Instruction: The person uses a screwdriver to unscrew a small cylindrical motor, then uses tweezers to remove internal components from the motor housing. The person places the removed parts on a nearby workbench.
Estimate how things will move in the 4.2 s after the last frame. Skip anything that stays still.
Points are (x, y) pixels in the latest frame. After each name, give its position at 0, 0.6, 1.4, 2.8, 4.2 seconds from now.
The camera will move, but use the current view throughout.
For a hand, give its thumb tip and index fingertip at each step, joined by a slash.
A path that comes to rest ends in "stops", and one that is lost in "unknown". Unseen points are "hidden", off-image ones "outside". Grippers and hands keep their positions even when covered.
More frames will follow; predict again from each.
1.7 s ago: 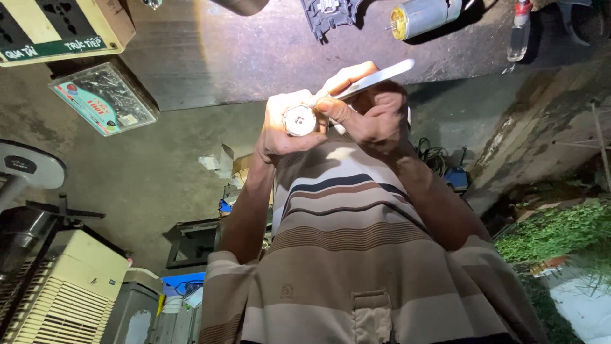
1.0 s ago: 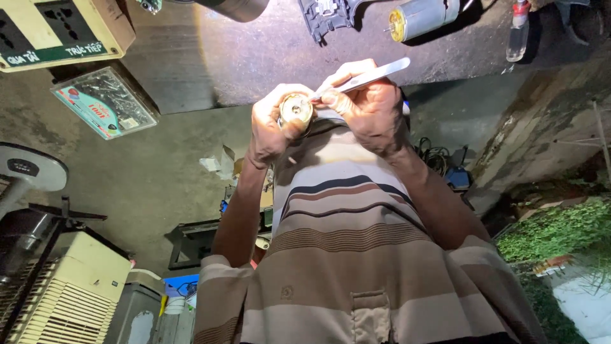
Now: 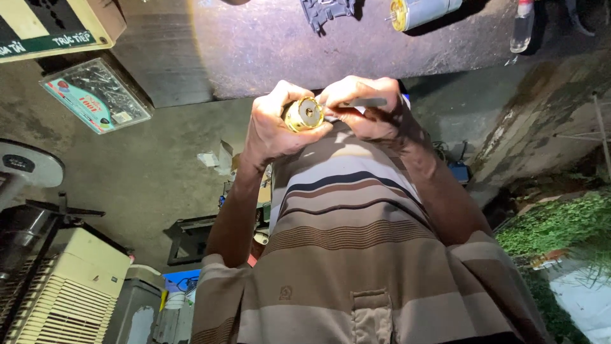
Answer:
cylindrical greasy gearbox housing: (305, 115) (300, 119) (301, 119) (304, 97) (276, 111)
metal tweezers: (355, 103) (356, 100) (362, 96) (347, 119) (372, 10)
round metal cover washer: (309, 112) (303, 117) (305, 118) (309, 91) outside
left hand: (327, 124)/(309, 99) (330, 125)/(309, 105) (327, 125)/(313, 110) (334, 100)/(306, 84) (299, 118)/(280, 93)
right hand: (319, 107)/(327, 109) (314, 106)/(325, 107) (326, 104)/(332, 96) (323, 102)/(329, 97) outside

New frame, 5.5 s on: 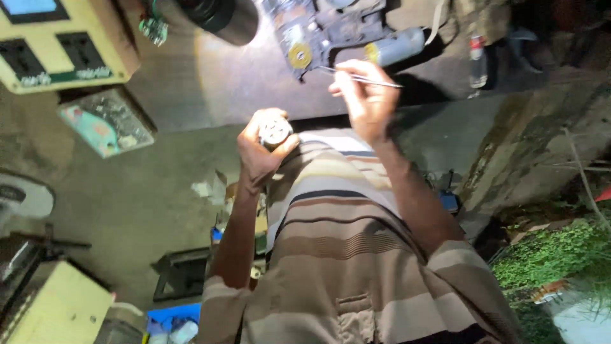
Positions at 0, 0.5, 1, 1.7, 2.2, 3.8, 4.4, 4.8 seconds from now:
cylindrical greasy gearbox housing: (274, 132) (281, 132) (279, 126) (279, 127) (279, 124) (257, 134) stops
metal tweezers: (361, 77) (332, 122) (353, 100) outside outside (347, 96) outside (324, 105)
round grey-blue plastic lid: (340, 3) (340, 3) (340, 3) (340, 3) outside (251, 79) stops
left hand: (298, 137)/(283, 116) (304, 136)/(288, 118) (303, 132)/(288, 114) (301, 131)/(287, 118) (300, 130)/(287, 115) (282, 137)/(259, 121) stops
right hand: (339, 74)/(337, 69) (304, 126)/(310, 120) (331, 97)/(339, 92) outside (385, 16)/outside (337, 87)/(321, 91) outside/(408, 26) (321, 97)/(307, 99)

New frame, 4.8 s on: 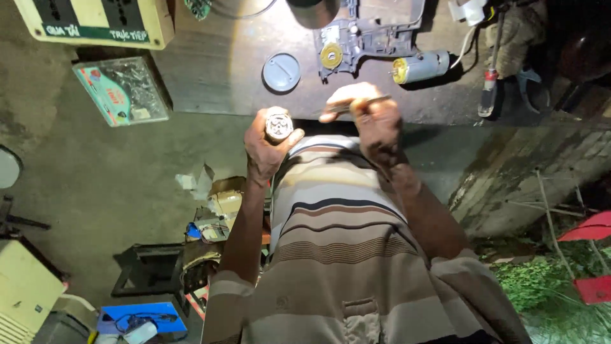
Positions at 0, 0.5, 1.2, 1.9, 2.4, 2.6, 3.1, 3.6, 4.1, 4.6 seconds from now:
metal tweezers: (355, 106) (323, 124) (318, 127) (331, 116) (330, 121) (326, 121) (330, 114) (325, 111) (327, 83) (323, 72)
small greasy planet gear: hidden hidden hidden hidden hidden hidden hidden (298, 123) (293, 81) (294, 70)
left hand: (302, 131)/(282, 114) (304, 134)/(287, 117) (307, 138)/(295, 116) (306, 134)/(293, 116) stops
right hand: (354, 98)/(339, 99) (306, 128)/(310, 125) (306, 129)/(309, 131) (310, 120)/(308, 113) (315, 126)/(317, 119) (309, 123)/(306, 119) (308, 123)/(309, 113) (301, 119)/(306, 116) (302, 86)/(305, 80) (302, 76)/(305, 61)

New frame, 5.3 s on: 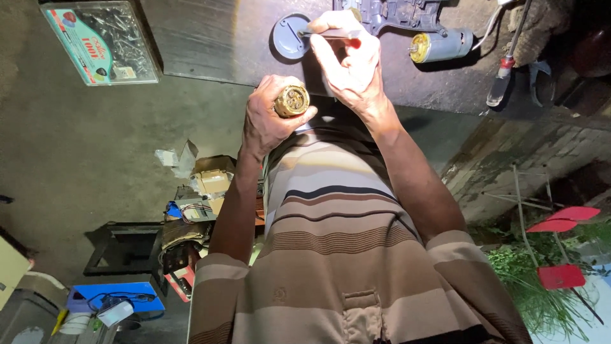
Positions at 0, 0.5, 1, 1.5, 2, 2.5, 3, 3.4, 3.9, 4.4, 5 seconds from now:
metal tweezers: (334, 33) (365, 69) (339, 88) (342, 87) (346, 89) (354, 91) (341, 49) (335, 43) (345, 33) (345, 53) (344, 52)
small greasy planet gear: hidden hidden hidden hidden hidden (314, 92) (306, 37) (303, 33) (306, 25) stops
left hand: (313, 109)/(299, 89) (312, 110)/(299, 90) (315, 108)/(301, 86) (316, 97)/(301, 83) (319, 97)/(303, 79) (321, 95)/(303, 79) (321, 96)/(303, 82) (317, 98)/(304, 82) (321, 96)/(302, 73) (319, 100)/(301, 84) (319, 100)/(301, 85)
right hand: (316, 36)/(315, 27) (334, 75)/(335, 67) (314, 93)/(315, 80) (322, 89)/(326, 75) (317, 90)/(320, 77) (326, 84)/(325, 83) (320, 46)/(322, 34) (318, 42)/(317, 28) (324, 37)/(329, 19) (317, 57)/(324, 43) (320, 52)/(325, 40)

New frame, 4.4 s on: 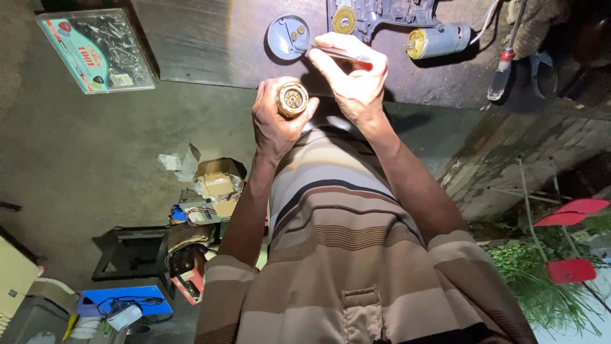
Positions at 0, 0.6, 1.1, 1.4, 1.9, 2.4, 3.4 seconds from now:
metal tweezers: (338, 53) (337, 52) (335, 92) (333, 86) (334, 85) (331, 85) (337, 50)
small greasy planet gear: hidden hidden hidden hidden (298, 101) (298, 100) (303, 41)
left hand: (315, 100)/(295, 85) (314, 100)/(295, 86) (313, 102)/(296, 87) (311, 102)/(298, 87) (309, 103)/(297, 89) (311, 105)/(298, 90) (308, 113)/(291, 92)
right hand: (311, 57)/(317, 43) (313, 52)/(318, 40) (312, 101)/(314, 86) (311, 96)/(313, 85) (310, 98)/(310, 89) (308, 98)/(305, 89) (319, 52)/(323, 30)

